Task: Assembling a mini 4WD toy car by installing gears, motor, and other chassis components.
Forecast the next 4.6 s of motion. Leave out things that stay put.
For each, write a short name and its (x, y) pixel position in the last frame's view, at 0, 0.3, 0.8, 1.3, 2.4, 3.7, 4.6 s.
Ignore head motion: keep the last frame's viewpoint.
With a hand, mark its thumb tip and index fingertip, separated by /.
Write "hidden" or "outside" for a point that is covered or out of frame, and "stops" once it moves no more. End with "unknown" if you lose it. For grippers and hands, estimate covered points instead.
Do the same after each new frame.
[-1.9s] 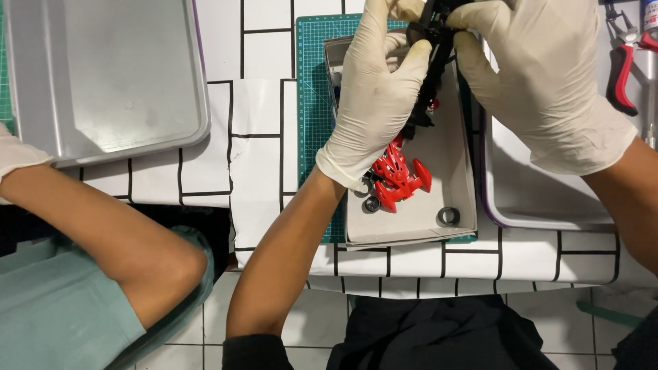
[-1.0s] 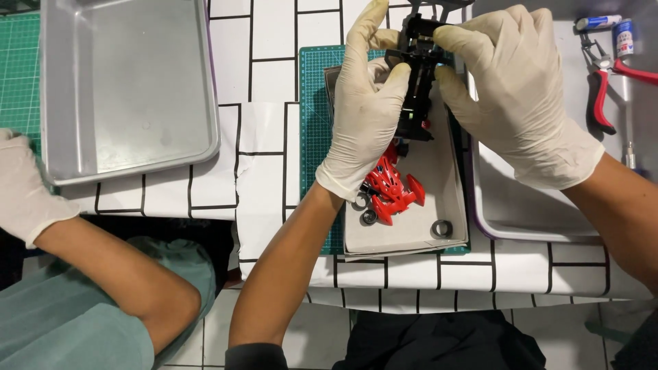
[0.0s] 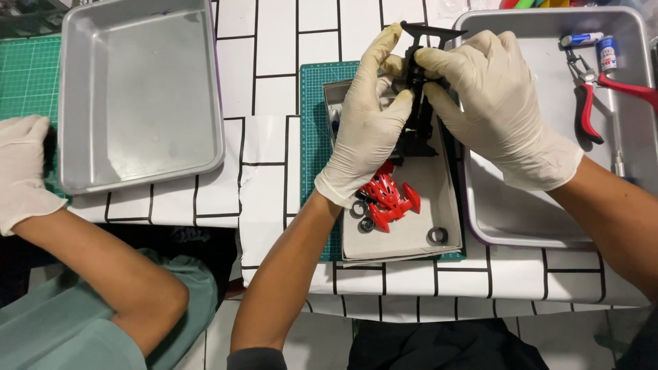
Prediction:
black toy car chassis: (421, 90) (416, 94) (417, 98) (421, 99) (332, 56) (290, 56) (280, 57)
left hand: (409, 94)/(400, 28) (405, 88)/(394, 38) (405, 88)/(402, 47) (415, 90)/(411, 51) (320, 57)/(293, 8) (269, 52)/(224, 2) (259, 57)/(241, 10)
right hand: (433, 73)/(429, 52) (444, 80)/(427, 55) (441, 82)/(429, 51) (436, 78)/(435, 54) (398, 138)/(404, 126) (419, 106)/(424, 113) (336, 131)/(349, 118)

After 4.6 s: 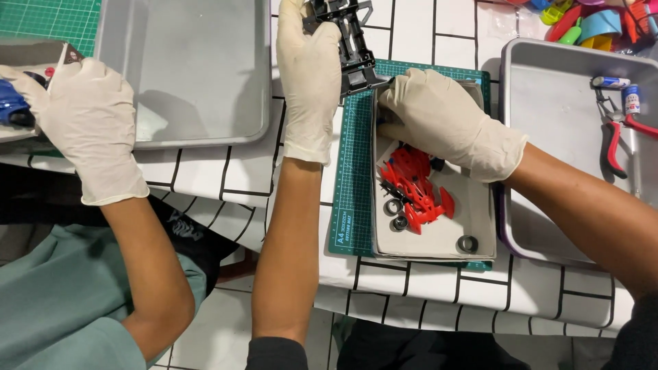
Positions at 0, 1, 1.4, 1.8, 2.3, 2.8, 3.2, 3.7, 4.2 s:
black toy car chassis: (350, 41) (456, 145) (482, 100) stops
small silver and blue motor: hidden (540, 127) (545, 130) (544, 131) (542, 134) (531, 138) (532, 138) (533, 145) (556, 156)
left hand: (330, 37)/outside (447, 146)/(449, 111) (477, 96)/(464, 104) (552, 158)/(537, 143) (516, 142)/(562, 115) (511, 143)/(549, 113) (511, 141)/(551, 110) (516, 146)/(554, 120) (529, 137)/(578, 124)
right hand: (379, 126)/(394, 115) (543, 149)/(548, 113) (544, 148)/(562, 111) (521, 153)/(549, 116) (574, 127)/(578, 112) (544, 142)/(558, 128) (544, 141)/(564, 126) (541, 155)/(563, 140) (583, 178)/(568, 89)

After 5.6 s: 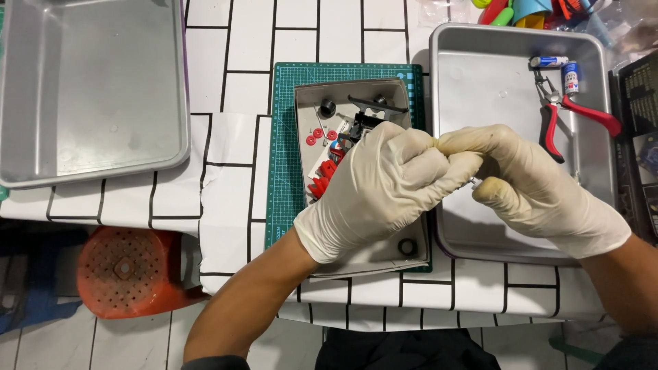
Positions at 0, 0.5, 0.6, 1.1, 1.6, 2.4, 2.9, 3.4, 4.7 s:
black toy car chassis: (362, 123) (362, 123) (362, 123) (362, 123) (362, 123) (376, 163) (379, 157) (483, 154) (486, 142)
small silver and blue motor: hidden (454, 157) (442, 145) (430, 149) (448, 132) (440, 133) (481, 121) (538, 103) (479, 99)
small white pinion gear: hidden (466, 160) (454, 148) (447, 143) (461, 123) hidden hidden hidden hidden
left hand: (440, 154)/(479, 145) (448, 156)/(462, 133) (438, 147)/(455, 115) (439, 147)/(437, 130) (359, 105)/(345, 95) (370, 157)/(359, 65) (360, 141)/(371, 62) (434, 129)/(455, 14) (471, 95)/(484, 65)
right hand: (485, 193)/(445, 145) (530, 157)/(428, 117) (513, 155)/(434, 102) (437, 174)/(436, 136) (447, 141)/(452, 124) (442, 144)/(428, 125) (445, 142)/(423, 137) (527, 118)/(533, 85) (498, 107)/(512, 75)

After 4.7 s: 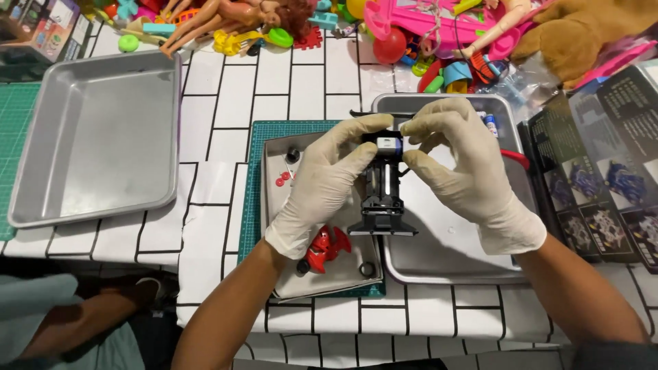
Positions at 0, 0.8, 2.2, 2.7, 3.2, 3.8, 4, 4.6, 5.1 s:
black toy car chassis: (382, 177) (406, 178) (395, 181) (398, 179) (397, 183) (390, 176) (387, 176) (282, 133) (264, 121)
small silver and blue motor: (388, 146) (392, 147) (396, 151) (396, 150) (397, 158) (391, 149) (389, 150) (290, 93) hidden
left hand: (376, 144)/(387, 122) (390, 148)/(390, 134) (392, 151)/(390, 137) (393, 145)/(391, 131) (399, 156)/(396, 142) (386, 152)/(391, 137) (388, 158)/(390, 137) (283, 101)/(284, 83) (267, 93)/(271, 76)
right hand: (406, 152)/(409, 129) (398, 146)/(405, 146) (402, 146)/(411, 152) (406, 144)/(422, 142) (401, 151)/(424, 137) (398, 156)/(399, 136) (398, 155)/(398, 135) (403, 180)/(388, 165) (346, 186)/(336, 177)

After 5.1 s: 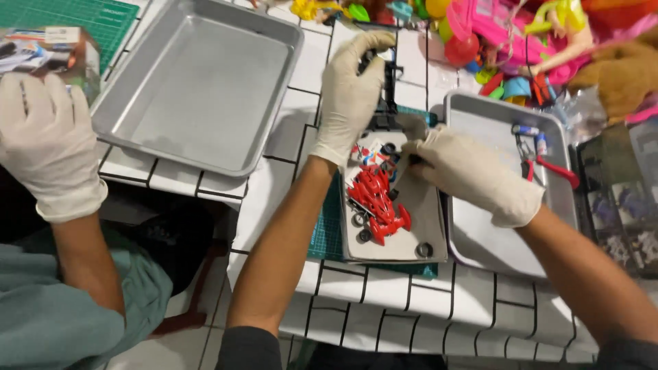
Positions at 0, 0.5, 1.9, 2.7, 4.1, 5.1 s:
black toy car chassis: (386, 82) (389, 75) (332, 48) (339, 62) (436, 150) (444, 147)
small silver and blue motor: hidden hidden (321, 17) (340, 40) (460, 123) (471, 128)
thin metal axle: hidden hidden hidden hidden (521, 111) (505, 113)
left hand: (379, 60)/(392, 42) (384, 65)/(372, 5) (315, 28)/outside (331, 46)/(321, 22) (453, 123)/(452, 100) (469, 128)/(464, 106)
right hand: (419, 167)/(407, 158) (415, 165)/(404, 161) (370, 141)/(382, 147) (385, 144)/(387, 145) (516, 112)/(507, 112) (494, 129)/(487, 116)

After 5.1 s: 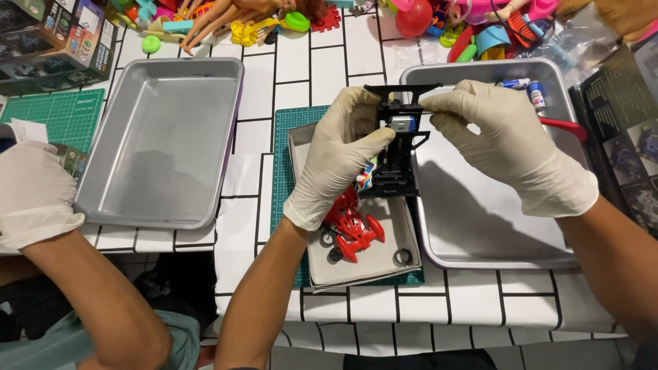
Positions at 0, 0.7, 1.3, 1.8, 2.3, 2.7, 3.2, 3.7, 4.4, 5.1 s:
black toy car chassis: (396, 144) (396, 145) (401, 147) (347, 110) (334, 135) (343, 152) (339, 155) stops
small silver and blue motor: (402, 124) (403, 125) (407, 129) (345, 87) (328, 116) (334, 132) (329, 133) (329, 133) hidden hidden
thin metal axle: (422, 106) (413, 108) (424, 113) (426, 100) (403, 141) (394, 130) hidden hidden (397, 132) (401, 115)
small green gear: hidden hidden hidden hidden (370, 161) (370, 161) hidden hidden hidden (376, 112)
left hand: (392, 129)/(382, 106) (394, 129)/(384, 103) (398, 134)/(388, 109) (338, 100)/(321, 70) (328, 118)/(310, 103) (328, 137)/(315, 121) (310, 106)/(298, 116) (299, 92)/(300, 100) (375, 131)/(382, 139) (376, 116)/(392, 111)
right hand: (440, 113)/(424, 103) (433, 112)/(426, 105) (433, 114)/(431, 113) (447, 96)/(440, 95) (433, 141)/(418, 135) (432, 136)/(394, 151) (376, 137)/(384, 151) (381, 140)/(382, 142) (403, 128)/(409, 122) (425, 118)/(422, 99)

